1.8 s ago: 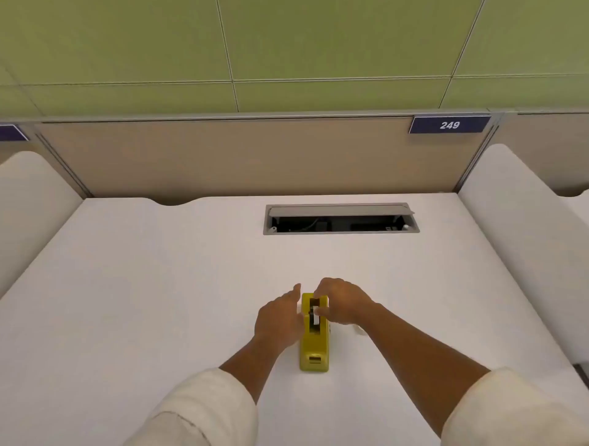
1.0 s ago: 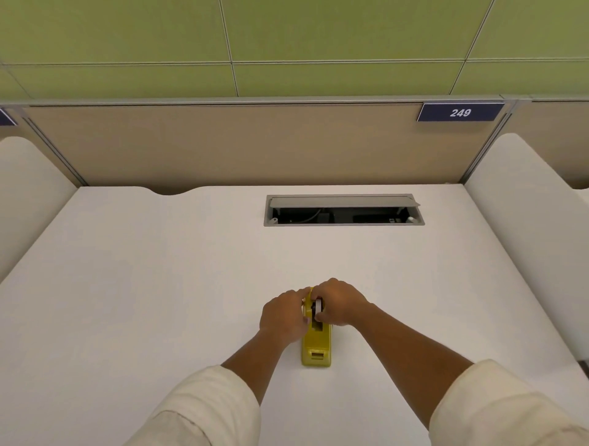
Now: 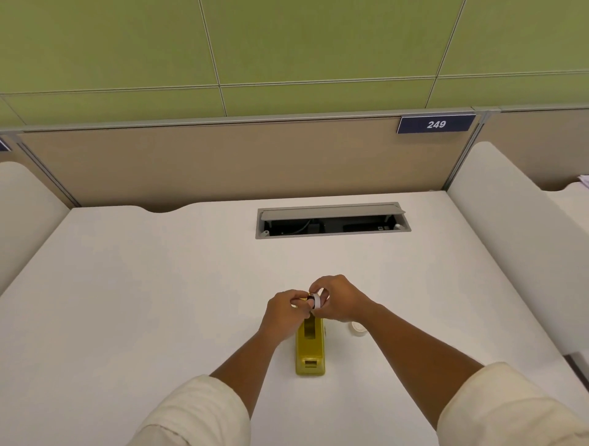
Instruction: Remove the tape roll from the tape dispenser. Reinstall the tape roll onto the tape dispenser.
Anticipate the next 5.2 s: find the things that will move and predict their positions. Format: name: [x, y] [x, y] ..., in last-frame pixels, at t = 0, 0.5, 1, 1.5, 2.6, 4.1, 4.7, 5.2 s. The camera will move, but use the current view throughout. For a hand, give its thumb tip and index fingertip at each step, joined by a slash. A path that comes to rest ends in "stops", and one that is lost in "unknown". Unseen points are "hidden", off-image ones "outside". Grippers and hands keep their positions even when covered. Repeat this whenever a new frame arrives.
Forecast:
white tape roll: [318, 301] [331, 299] [368, 289] [377, 307] hidden hidden [380, 309] [380, 309]
clear tape roll: [357, 327] [357, 327] [357, 327] [357, 327] [351, 301] [310, 295] [311, 313] [308, 314]
black tape spindle: [310, 301] [325, 301] [337, 298] [340, 295] [331, 294] [305, 294] [306, 311] [304, 312]
left hand: [310, 301]/[312, 297] [325, 301]/[326, 299] [335, 298]/[335, 294] [339, 295]/[337, 292] [331, 295]/[328, 289] [305, 296]/[307, 286] [305, 316]/[309, 305] [303, 317]/[306, 306]
right hand: [311, 311]/[310, 296] [327, 313]/[326, 294] [364, 296]/[369, 287] [383, 311]/[381, 306] [352, 315]/[348, 296] [312, 308]/[307, 286] [313, 325]/[309, 309] [312, 326]/[311, 313]

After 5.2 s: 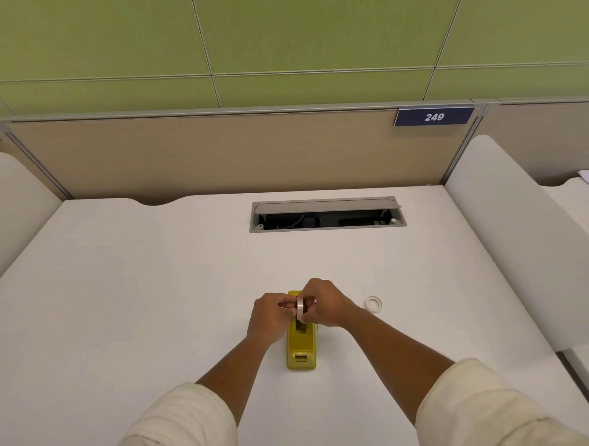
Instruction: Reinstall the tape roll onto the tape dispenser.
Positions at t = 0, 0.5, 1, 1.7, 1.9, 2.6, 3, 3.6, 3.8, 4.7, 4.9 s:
black tape spindle: [295, 307] [297, 313] [298, 318] stops
left hand: [294, 311]/[298, 301] [293, 313]/[293, 302] [305, 329]/[303, 300] [292, 327]/[292, 294] [291, 326]/[292, 295] stops
right hand: [303, 321]/[302, 308] [301, 324]/[298, 307] [303, 322]/[298, 309] [301, 326]/[300, 327] [303, 331]/[300, 331] [304, 360]/[307, 354] [303, 367]/[308, 357] [302, 368]/[305, 356] [302, 362]/[306, 354] [303, 361]/[298, 361] [303, 362]/[300, 362]

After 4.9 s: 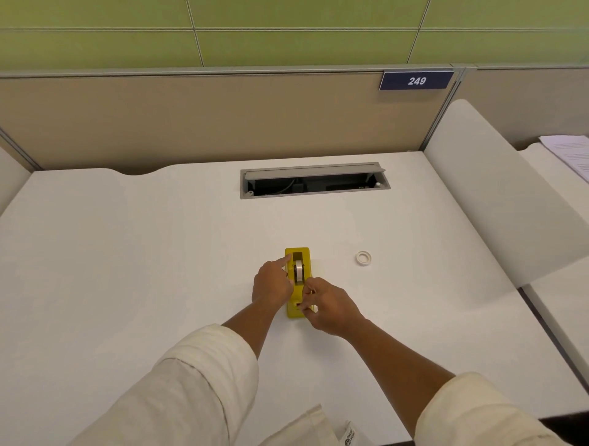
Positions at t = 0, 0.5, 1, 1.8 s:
right hand: [305, 308]/[302, 308] [302, 311]/[301, 313] [301, 317]/[300, 307] [300, 308]/[310, 294]

